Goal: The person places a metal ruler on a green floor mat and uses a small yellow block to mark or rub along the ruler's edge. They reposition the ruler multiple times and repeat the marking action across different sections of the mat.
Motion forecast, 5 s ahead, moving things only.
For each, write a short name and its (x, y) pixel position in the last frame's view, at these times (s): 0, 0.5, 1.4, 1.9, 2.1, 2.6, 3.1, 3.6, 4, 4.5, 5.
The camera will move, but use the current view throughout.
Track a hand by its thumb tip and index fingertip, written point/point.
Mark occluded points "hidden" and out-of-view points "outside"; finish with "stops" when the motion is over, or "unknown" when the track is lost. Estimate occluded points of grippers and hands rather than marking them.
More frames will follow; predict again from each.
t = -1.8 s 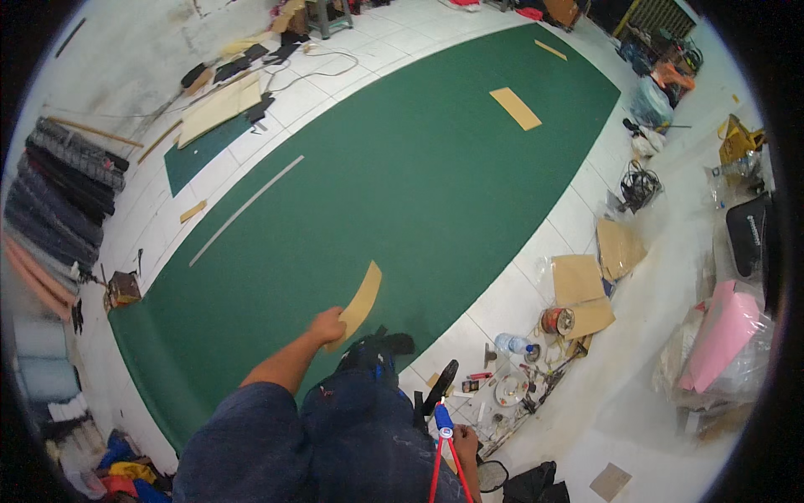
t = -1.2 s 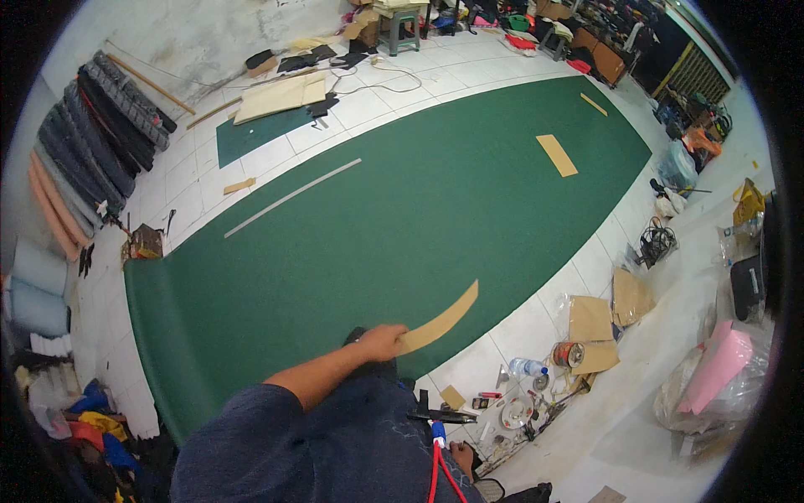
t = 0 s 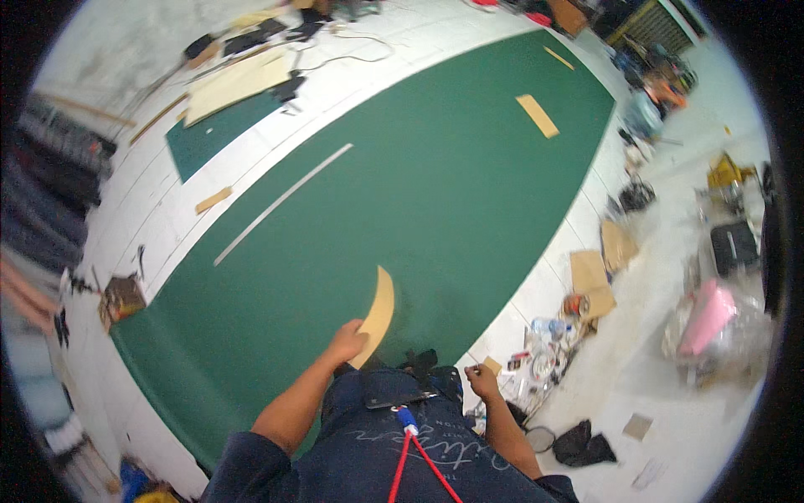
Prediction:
long tan cardboard strip: (379, 317) (372, 292) (442, 306) (439, 287) stops
white cigarette: (476, 368) (427, 348) (468, 378) (452, 425) (445, 436) (448, 433) (449, 441) (440, 445) (423, 438) (407, 452) (387, 449)
left hand: (364, 335)/(365, 324) (389, 314)/(387, 309) (261, 352)/(255, 352) (379, 351)/(373, 342) (359, 353)/(350, 346) (356, 346)/(348, 337) (363, 345)/(357, 337) (362, 339)/(356, 332) (305, 326)/(300, 320) (305, 312)/(303, 307) (317, 315)/(314, 311)
right hand: (465, 369)/(469, 373) (416, 346)/(420, 346) (467, 372)/(470, 375) (452, 424)/(448, 426) (446, 434)/(440, 436) (451, 432)/(444, 433) (450, 439)/(440, 441) (444, 445)/(436, 445) (428, 436)/(419, 435) (411, 449)/(406, 449) (387, 448)/(382, 447)

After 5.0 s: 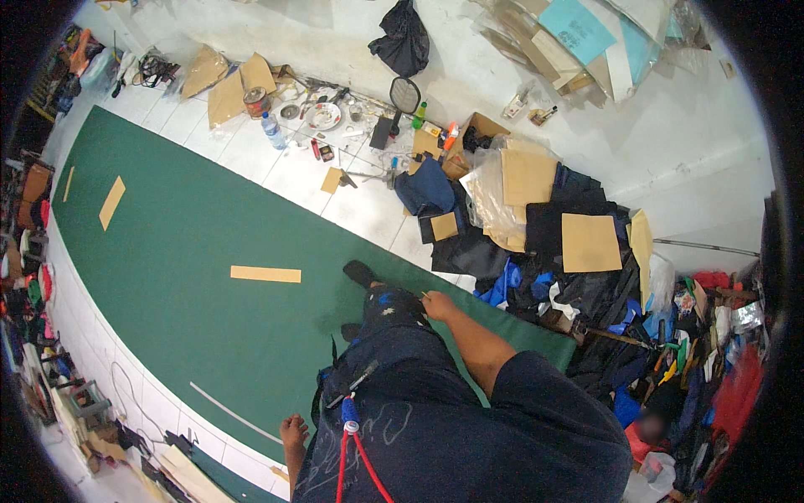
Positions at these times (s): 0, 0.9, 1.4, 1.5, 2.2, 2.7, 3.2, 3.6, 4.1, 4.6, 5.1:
white cigarette: (426, 296) (417, 291) (421, 289) (421, 286) (391, 221) (352, 215) (357, 221) (383, 241) (449, 319) (435, 284) (511, 274)
left hand: (297, 414)/(297, 415) (302, 424)/(303, 425) (297, 414)/(299, 415) (300, 414)/(302, 415) (339, 408)/(341, 408) (392, 410)/(394, 411) (356, 415)/(358, 416) (346, 430)/(347, 429) (320, 445)/(321, 446) (344, 432)/(344, 435) (373, 398)/(367, 399)
right hand: (422, 299)/(425, 301) (412, 297)/(418, 298) (417, 294)/(422, 295) (417, 291)/(424, 290) (387, 227)/(392, 225) (348, 221)/(354, 219) (357, 227)/(365, 225) (378, 244)/(384, 243) (443, 327)/(449, 325) (433, 290)/(437, 291) (508, 279)/(511, 282)

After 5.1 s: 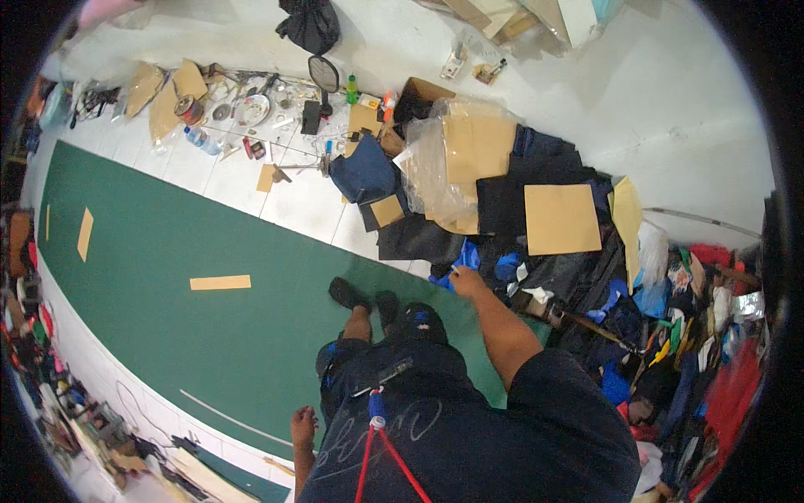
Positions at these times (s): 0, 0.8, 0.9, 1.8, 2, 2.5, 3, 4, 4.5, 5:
white cigarette: (455, 269) (499, 98) (515, 84) hidden hidden hidden hidden hidden (226, 316) (247, 291)
left hand: (310, 410)/(309, 409) (341, 379)/(337, 384) (338, 366)/(336, 370) (335, 357)/(332, 363) (334, 361)/(332, 367) (348, 363)/(346, 372) (379, 371)/(382, 377) (382, 452)/(387, 453) (324, 461)/(328, 462) (213, 445)/(218, 446)
right hand: (450, 276)/(455, 277) (487, 100)/(490, 97) (505, 84)/(511, 79) (482, 77)/(494, 82) (501, 77)/(506, 80) (500, 91)/(501, 85) (469, 155)/(468, 155) (350, 289)/(359, 277) (238, 321)/(232, 320) (249, 299)/(252, 297)

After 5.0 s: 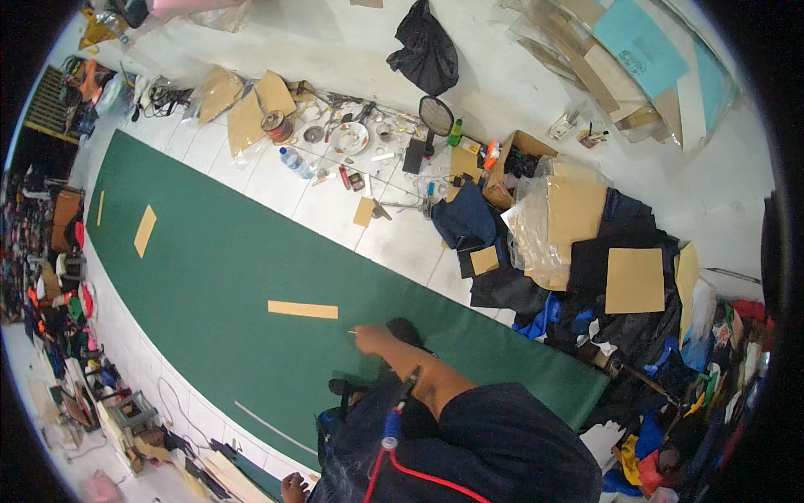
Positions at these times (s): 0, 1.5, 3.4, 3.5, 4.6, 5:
white cigarette: (353, 332) (320, 143) hidden hidden hidden hidden
thin marking pen: hidden hidden (391, 184) (392, 182) (266, 291) (228, 357)
left hand: (291, 475)/(293, 474) (288, 322)/(298, 337) (242, 256)/(258, 260) (228, 243)/(248, 246) (250, 485)/(249, 490) outside
right hand: (356, 341)/(357, 339) (319, 149)/(323, 147) (386, 183)/(396, 183) (388, 188)/(398, 187) (270, 291)/(275, 290) (232, 360)/(235, 356)

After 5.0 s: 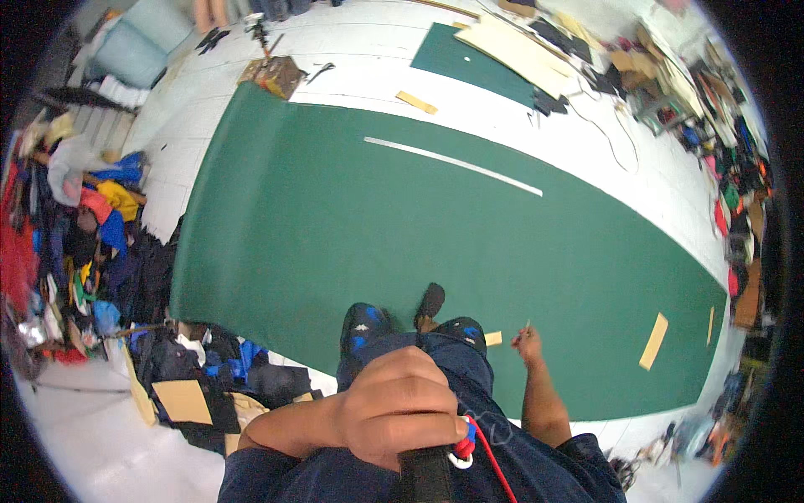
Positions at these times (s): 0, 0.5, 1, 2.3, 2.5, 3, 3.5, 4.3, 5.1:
long metal ruler: (457, 162) (457, 162) (457, 162) (457, 162) (457, 162) (457, 162) (457, 162) (457, 162) (439, 159)
thin marking pen: (528, 329) (518, 240) (484, 257) (473, 186) (485, 172) (522, 173) (528, 174) (518, 174) (519, 180)
left hand: (457, 449)/(465, 426) (400, 192)/(395, 138) (342, 20)/outside (351, 60)/(371, 53) (364, 76)/(377, 73) (409, 142)/(402, 140) (448, 180)/(442, 188) (389, 161)/(381, 153) (391, 150)/(367, 142)
right hand: (522, 328)/(520, 331) (512, 245)/(510, 245) (478, 261)/(476, 262) (466, 190)/(467, 193) (482, 173)/(482, 178) (509, 172)/(514, 183) (522, 172)/(523, 181) (512, 179)/(517, 176) (517, 187)/(519, 179)

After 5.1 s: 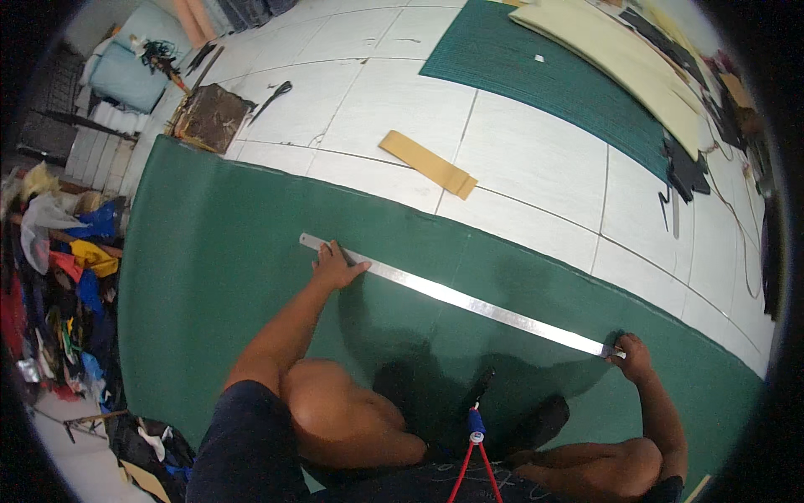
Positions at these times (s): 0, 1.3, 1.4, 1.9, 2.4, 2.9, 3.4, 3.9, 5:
long metal ruler: (465, 302) (503, 310) (503, 310) (513, 312) (513, 312) (513, 312) (513, 312) (513, 312) hidden
yellow cardboard strip: (428, 163) (428, 163) (428, 163) (413, 164) (406, 185) (545, 288) (531, 297) (580, 344) (662, 354)
short yellow cardboard piece: hidden hidden hidden hidden hidden hidden hidden (647, 333) (683, 336)
thin marking pen: (617, 350) (621, 366) (618, 364) (627, 407) (631, 395) hidden hidden hidden (647, 331)
left hand: (368, 268)/(329, 242) (452, 376)/(471, 363) (457, 329)/(468, 315) (422, 178)/(438, 161) (413, 188)/(413, 177) (517, 293)/(521, 272) (471, 290)/(476, 273) (502, 310)/(514, 278) unknown
right hand: (610, 362)/(619, 347) (619, 367)/(625, 361) (615, 366)/(621, 362) (620, 410)/(627, 406) (624, 398)/(631, 394) (554, 311)/(561, 287) (574, 309)/(584, 274) (575, 334)/(571, 313) (639, 335)/(643, 329)

